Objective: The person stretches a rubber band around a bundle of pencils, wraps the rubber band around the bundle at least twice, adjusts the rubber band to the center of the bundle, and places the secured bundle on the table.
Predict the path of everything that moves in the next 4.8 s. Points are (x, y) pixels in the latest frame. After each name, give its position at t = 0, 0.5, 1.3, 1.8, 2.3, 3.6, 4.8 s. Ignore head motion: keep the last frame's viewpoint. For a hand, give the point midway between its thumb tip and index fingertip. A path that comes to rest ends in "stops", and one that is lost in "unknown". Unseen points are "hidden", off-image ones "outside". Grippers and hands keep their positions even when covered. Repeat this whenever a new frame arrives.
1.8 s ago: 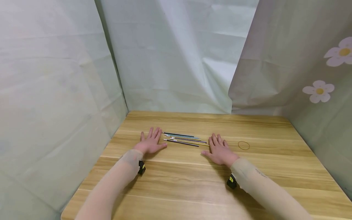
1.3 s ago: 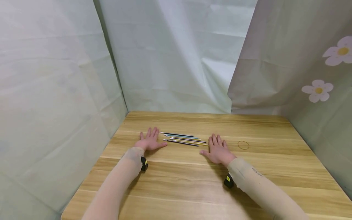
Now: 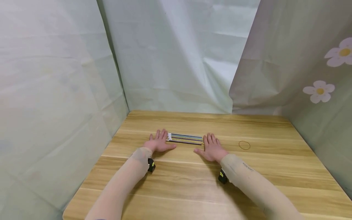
left hand: (165, 138) (165, 139) (166, 139) (166, 141) (172, 137) (179, 141) (178, 142)
right hand: (194, 143) (193, 143) (193, 141) (194, 142) (187, 140) (184, 141) (184, 143)

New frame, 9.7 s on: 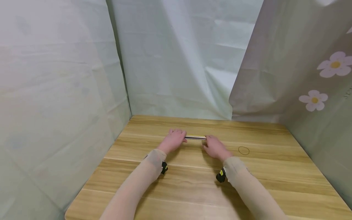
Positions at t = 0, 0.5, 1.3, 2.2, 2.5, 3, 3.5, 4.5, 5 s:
right hand: (199, 141) (199, 139) (200, 142) (196, 140) (196, 140) (196, 140) (195, 138) (200, 137) (218, 142)

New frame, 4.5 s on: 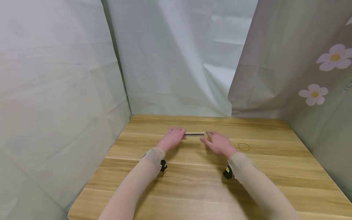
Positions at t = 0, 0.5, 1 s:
right hand: (199, 135) (218, 139) (237, 145)

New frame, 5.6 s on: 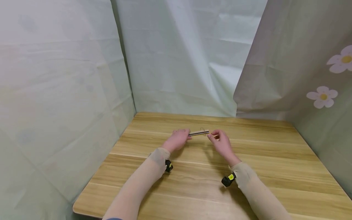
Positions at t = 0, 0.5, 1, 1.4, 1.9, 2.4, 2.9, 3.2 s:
bundle of pencils: (191, 134) (193, 132) (193, 131) (195, 130) (195, 131) (192, 131) (186, 129) (186, 124)
rubber band: (204, 133) (204, 132) (205, 130) (201, 132) (201, 131) (198, 135) (195, 131) (195, 124)
left hand: (184, 138) (185, 136) (186, 135) (188, 135) (188, 135) (185, 136) (180, 134) (180, 129)
right hand: (204, 135) (199, 135) (199, 133) (193, 138) (194, 135) (193, 141) (190, 134) (190, 130)

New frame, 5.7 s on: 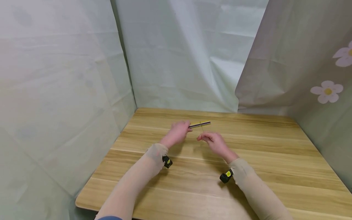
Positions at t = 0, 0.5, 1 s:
bundle of pencils: (192, 126) (190, 125) (185, 120)
rubber band: (201, 128) (201, 129) (194, 121)
left hand: (184, 130) (184, 130) (179, 124)
right hand: (194, 138) (197, 139) (190, 125)

